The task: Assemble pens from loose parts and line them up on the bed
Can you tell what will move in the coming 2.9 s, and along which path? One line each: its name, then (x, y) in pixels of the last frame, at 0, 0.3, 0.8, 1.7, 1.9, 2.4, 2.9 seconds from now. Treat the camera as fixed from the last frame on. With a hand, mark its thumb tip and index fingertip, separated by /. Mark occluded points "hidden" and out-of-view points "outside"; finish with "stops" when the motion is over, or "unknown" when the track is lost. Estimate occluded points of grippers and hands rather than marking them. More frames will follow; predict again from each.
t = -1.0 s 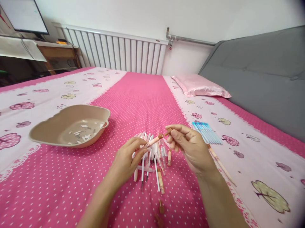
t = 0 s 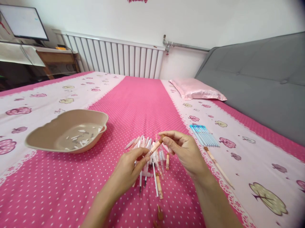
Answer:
peach pen with brown top: (150, 153) (151, 154) (153, 156) (153, 159) (150, 151) (147, 149) (155, 157)
left hand: (149, 157)/(150, 160) (151, 158)/(151, 161) (153, 161)/(151, 164) (154, 164)/(150, 165) (152, 159)/(148, 160) (150, 157)/(146, 158) (157, 165)/(154, 165)
right hand: (162, 138)/(158, 135) (162, 138)/(160, 136) (161, 139)/(163, 139) (158, 144)/(162, 141) (155, 146)/(158, 139) (158, 138)/(157, 129) (161, 136)/(158, 131)

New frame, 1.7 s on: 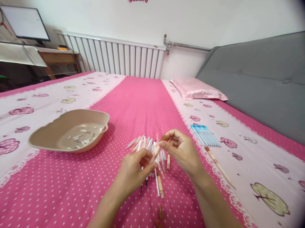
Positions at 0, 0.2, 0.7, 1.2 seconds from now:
peach pen with brown top: (154, 158) (151, 150) (149, 149) (156, 156)
left hand: (155, 163)/(152, 164) (153, 159)/(149, 160) (152, 156)/(148, 157) (158, 164)/(155, 164)
right hand: (159, 143)/(163, 140) (156, 146)/(160, 139) (160, 138)/(158, 128) (163, 136)/(159, 131)

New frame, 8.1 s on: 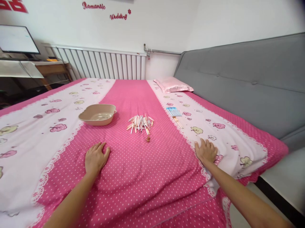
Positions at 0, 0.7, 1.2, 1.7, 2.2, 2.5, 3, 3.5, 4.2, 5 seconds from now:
right hand: (197, 142)/(202, 139) (197, 143)/(202, 139) (197, 143)/(202, 139) (197, 143)/(202, 139) (197, 143)/(202, 140) (197, 143)/(202, 140) (197, 143)/(202, 140) (196, 143)/(201, 140) (158, 132)/(164, 127) (154, 137)/(157, 132)

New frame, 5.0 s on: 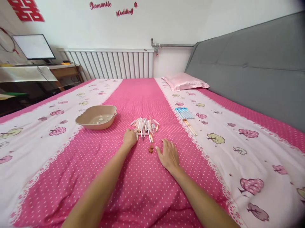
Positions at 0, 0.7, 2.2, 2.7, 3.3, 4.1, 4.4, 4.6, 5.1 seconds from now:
pale pink pen barrel: (130, 136) (131, 139) (127, 145) (137, 149) (131, 146) (136, 148) (137, 149) (138, 149) (143, 150)
white pen refill: (137, 133) (137, 141) (129, 147) (137, 149) (158, 138) (156, 139) stops
right hand: (158, 146)/(163, 139) (156, 150)/(158, 142) (151, 149)/(150, 145) (142, 156)/(138, 152) (153, 141)/(154, 135) (162, 136)/(160, 133) (161, 136)/(159, 134) (160, 137)/(158, 134) (162, 137)/(166, 135)

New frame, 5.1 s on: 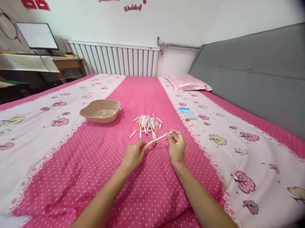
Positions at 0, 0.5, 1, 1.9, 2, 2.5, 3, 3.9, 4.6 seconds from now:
white pen refill: (162, 137) (162, 137) (152, 137) (149, 135) (149, 135) (150, 136) (155, 140) hidden hidden
peach pen cap with brown tip: (155, 135) (155, 135) (158, 137) (163, 139) (163, 139) (163, 137) (164, 135) (160, 136) (158, 137)
left hand: (145, 148)/(147, 148) (147, 148)/(149, 148) (144, 145)/(146, 146) (140, 145)/(142, 144) (141, 145)/(142, 144) (142, 145)/(143, 145) (146, 147)/(147, 148) (146, 148)/(148, 148) (148, 148)/(150, 147)
right hand: (168, 133)/(171, 132) (169, 133)/(171, 131) (157, 138)/(155, 131) (166, 141)/(167, 141) (165, 141)/(166, 138) (163, 139)/(160, 138) (161, 136)/(161, 135) (156, 138)/(157, 136) (155, 140)/(155, 137)

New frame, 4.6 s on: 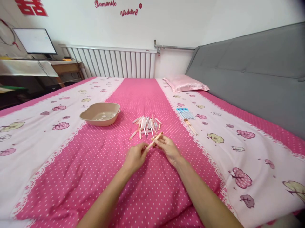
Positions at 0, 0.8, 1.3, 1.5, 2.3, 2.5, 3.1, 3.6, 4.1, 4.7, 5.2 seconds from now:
pale pink pen barrel: (150, 146) (151, 147) (152, 148) (152, 148) (153, 149) (153, 149) (153, 149) (152, 150) (152, 153) (152, 152) (147, 146)
peach pen cap with brown tip: (158, 137) (157, 137) (157, 138) (157, 138) (157, 137) (157, 137) (157, 137) (158, 139) (157, 138) (156, 140) (150, 136)
left hand: (148, 149)/(150, 148) (151, 151)/(153, 155) (155, 153)/(153, 152) (156, 153)/(154, 153) (157, 153)/(156, 154) (157, 153)/(156, 154) (157, 153)/(156, 154) (154, 155)/(150, 153) (157, 149)/(159, 155) (158, 153)/(154, 157) (152, 149)/(149, 150)

